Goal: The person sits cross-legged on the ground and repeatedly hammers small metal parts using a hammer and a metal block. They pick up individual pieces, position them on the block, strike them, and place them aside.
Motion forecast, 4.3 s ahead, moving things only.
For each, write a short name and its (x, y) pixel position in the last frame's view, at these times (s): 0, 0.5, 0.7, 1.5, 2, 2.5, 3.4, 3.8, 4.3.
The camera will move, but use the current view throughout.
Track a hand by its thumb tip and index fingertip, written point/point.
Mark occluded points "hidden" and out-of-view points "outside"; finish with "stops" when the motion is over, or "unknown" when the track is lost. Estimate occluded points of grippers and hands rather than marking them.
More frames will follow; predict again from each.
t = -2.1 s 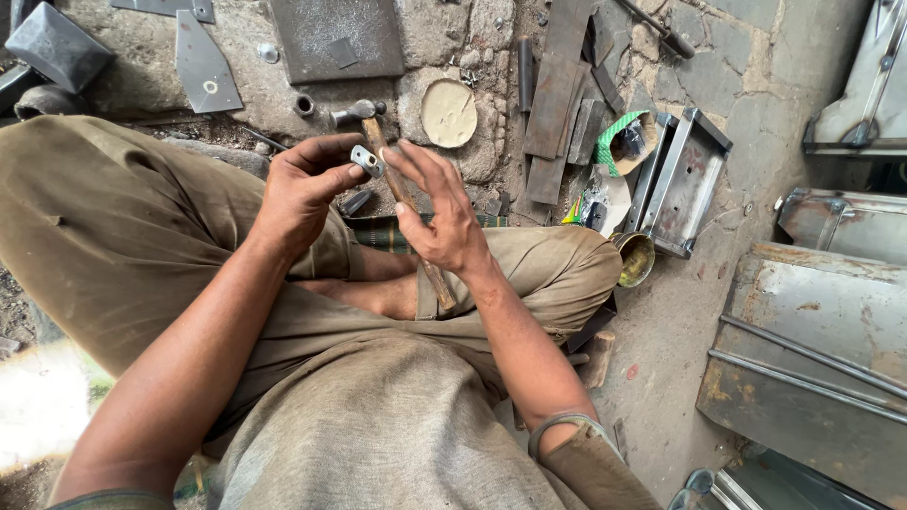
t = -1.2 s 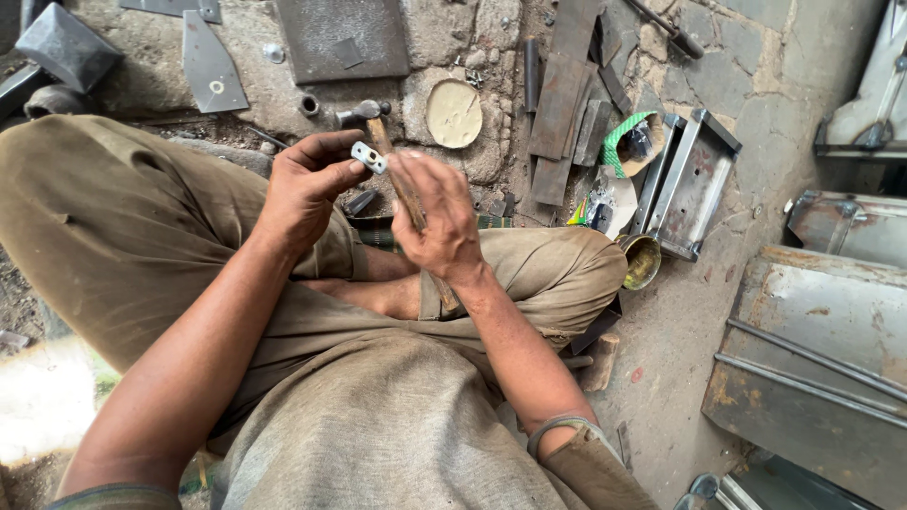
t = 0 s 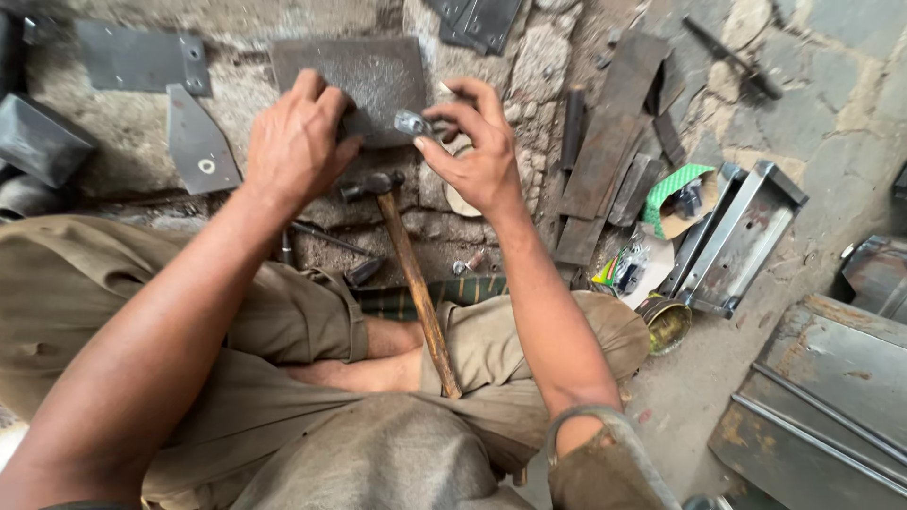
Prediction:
small oval metal fitting with holes: (412, 125) (355, 126) (354, 126) (353, 125) (352, 124) (354, 119) (464, 227) stops
left hand: (356, 140)/(334, 105) (337, 143)/(341, 104) (336, 138)/(343, 107) (333, 137)/(344, 108) (331, 131)/(341, 104) (327, 130)/(338, 99) (262, 142)/(252, 122) (262, 150)/(256, 136) (283, 155)/(277, 137)
right hand: (421, 142)/(429, 118) (367, 147)/(370, 120) (365, 146)/(368, 118) (361, 146)/(367, 120) (359, 144)/(364, 117) (362, 138)/(366, 110) (470, 209)/(487, 187) (490, 208)/(503, 141) (496, 219)/(506, 165)

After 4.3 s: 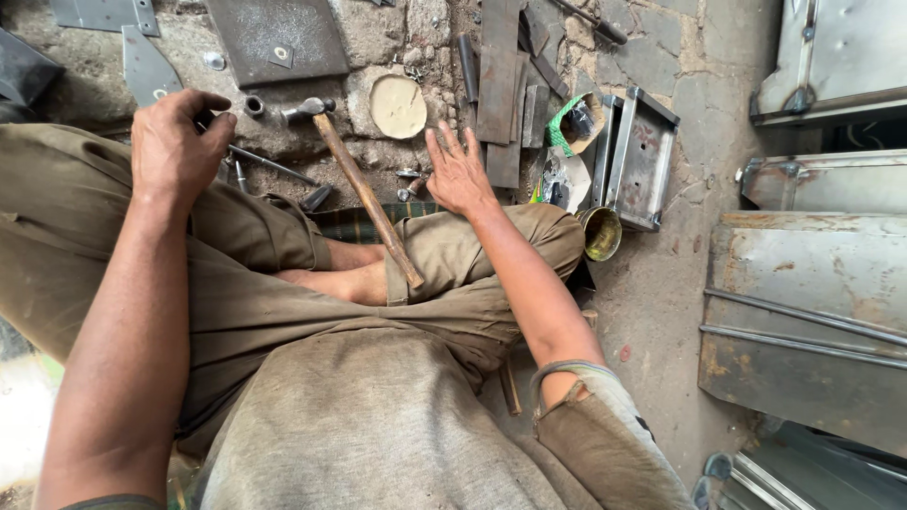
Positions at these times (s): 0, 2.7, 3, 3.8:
small ball-peen hammer: (360, 187) (360, 187) (360, 187) (440, 166)
round beige lid: (398, 106) (600, 260) (605, 267) (605, 267)
right hand: (433, 173)/(427, 117) (584, 258)/(624, 259) (652, 230)/(680, 234) (427, 163)/(441, 141)

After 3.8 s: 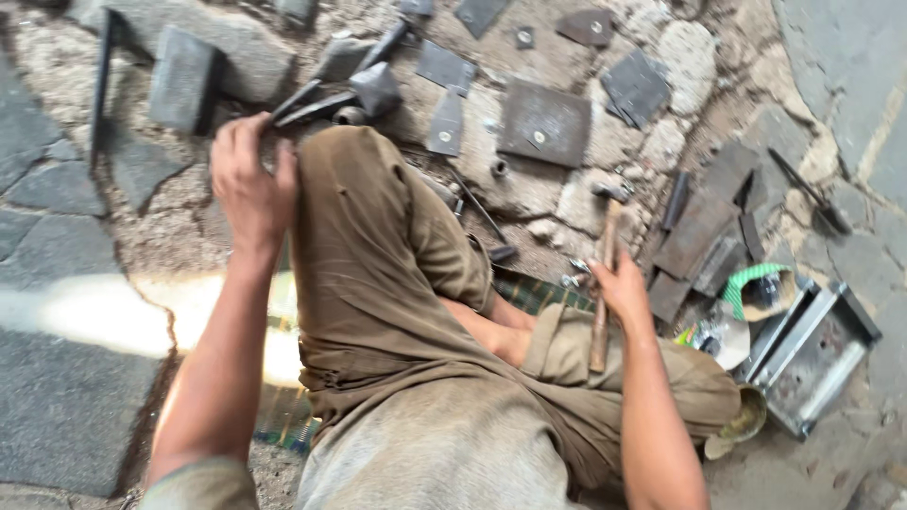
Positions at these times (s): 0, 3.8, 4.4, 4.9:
left hand: (286, 152)/(273, 128) (514, 50)/(513, 55) unknown
right hand: (589, 257)/(609, 243) (554, 239)/(570, 226) (517, 167)/(545, 147) (557, 141)/(540, 124)

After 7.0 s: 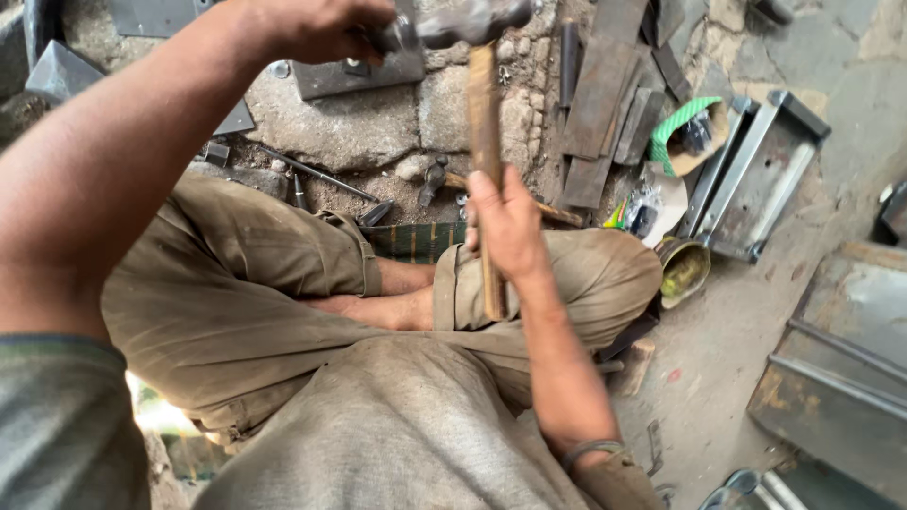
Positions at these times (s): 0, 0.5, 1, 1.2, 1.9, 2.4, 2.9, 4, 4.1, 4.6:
large ball-peen hammer: (486, 156) (513, 221) (529, 193) (678, 208) (515, 189) (524, 173) (479, 115) (489, 229) stops
dark steel punch bar: (390, 37) (383, 23) (377, 10) (386, 15) outside outside (357, 11) outside outside outside
right hand: (473, 185)/(470, 190) (504, 239)/(497, 241) (520, 234)/(510, 223) (632, 265)/(612, 219) (516, 223)/(500, 223) (523, 213)/(508, 212) (511, 153)/(514, 149) (492, 223)/(471, 235) (494, 226)/(473, 237) (496, 234)/(477, 243)

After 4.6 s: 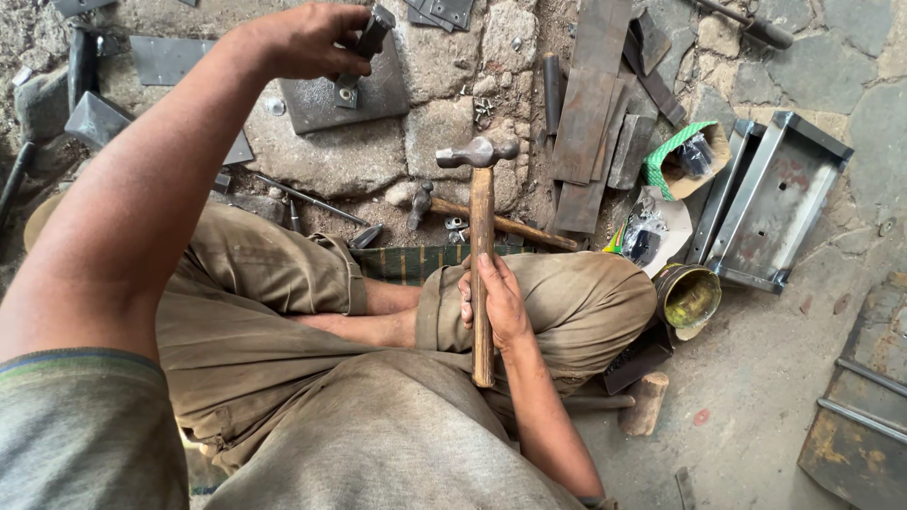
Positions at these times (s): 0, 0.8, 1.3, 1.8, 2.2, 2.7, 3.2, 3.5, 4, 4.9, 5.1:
large ball-peen hammer: (482, 255) (468, 153) (495, 211) (813, 322) (491, 167) (472, 253) (469, 255) (469, 258) (472, 256) (513, 153) (509, 184)
dark steel punch bar: (367, 42) (355, 47) (348, 33) (359, 43) (292, 49) (330, 59) (345, 13) (355, 39) (364, 40) (316, 29) (325, 30)
left hand: (367, 68)/(372, 42) (356, 73)/(354, 49) (351, 54)/(354, 19) (356, 64)/(352, 44) (325, 56)/(303, 31) (339, 93)/(324, 62) (348, 41)/(350, 13) (358, 61)/(366, 35) (366, 65)/(372, 35) (339, 48)/(322, 13) (340, 45)/(327, 11)
right hand: (488, 259)/(471, 268) (471, 199)/(467, 203) (499, 244)/(487, 246) (832, 324)/(809, 262) (494, 207)/(486, 215) (476, 258)/(463, 270) (470, 260)/(458, 271) (470, 263)/(457, 273) (476, 262)/(464, 272) (513, 208)/(502, 210) (506, 229)/(495, 231)

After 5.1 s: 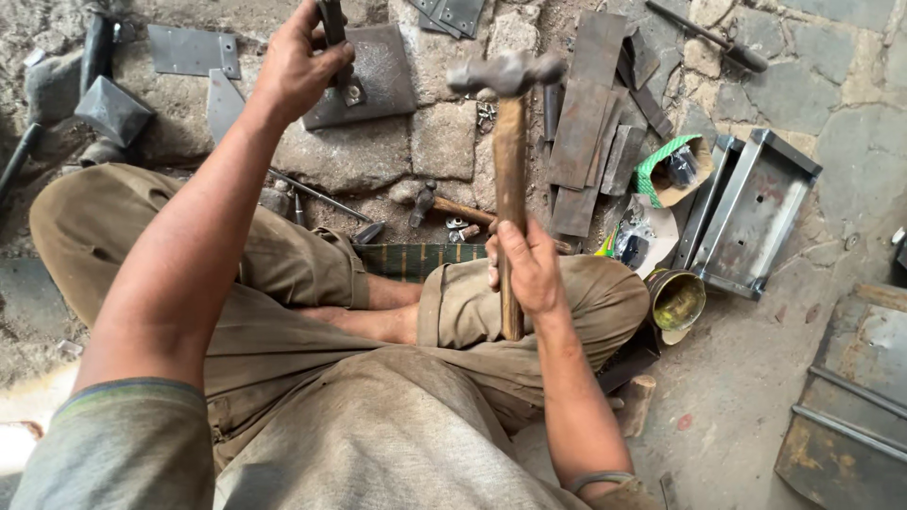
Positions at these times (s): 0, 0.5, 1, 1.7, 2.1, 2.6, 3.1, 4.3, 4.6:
large ball-peen hammer: (510, 184) (539, 159) (461, 138) (489, 239) (483, 242) (483, 234) (725, 338) (528, 175) (756, 242)
dark steel punch bar: (335, 31) (338, 28) (360, 56) (322, 26) (356, 33) (364, 43) (373, 64) (348, 35) (351, 37)
left hand: (348, 45)/(337, 13) (351, 44)/(343, 17) (363, 61)/(360, 41) (336, 21)/outside (359, 60)/(364, 40) (364, 69)/(368, 50) (372, 82)/(372, 67) (357, 49)/(356, 28) (358, 59)/(351, 40)
right hand: (507, 226)/(495, 230) (531, 226)/(512, 220) (487, 155)/(487, 149) (492, 258)/(478, 266) (486, 263)/(470, 270) (482, 258)/(468, 263) (598, 262)/(588, 231) (511, 242)/(498, 234) (701, 281)/(672, 231)

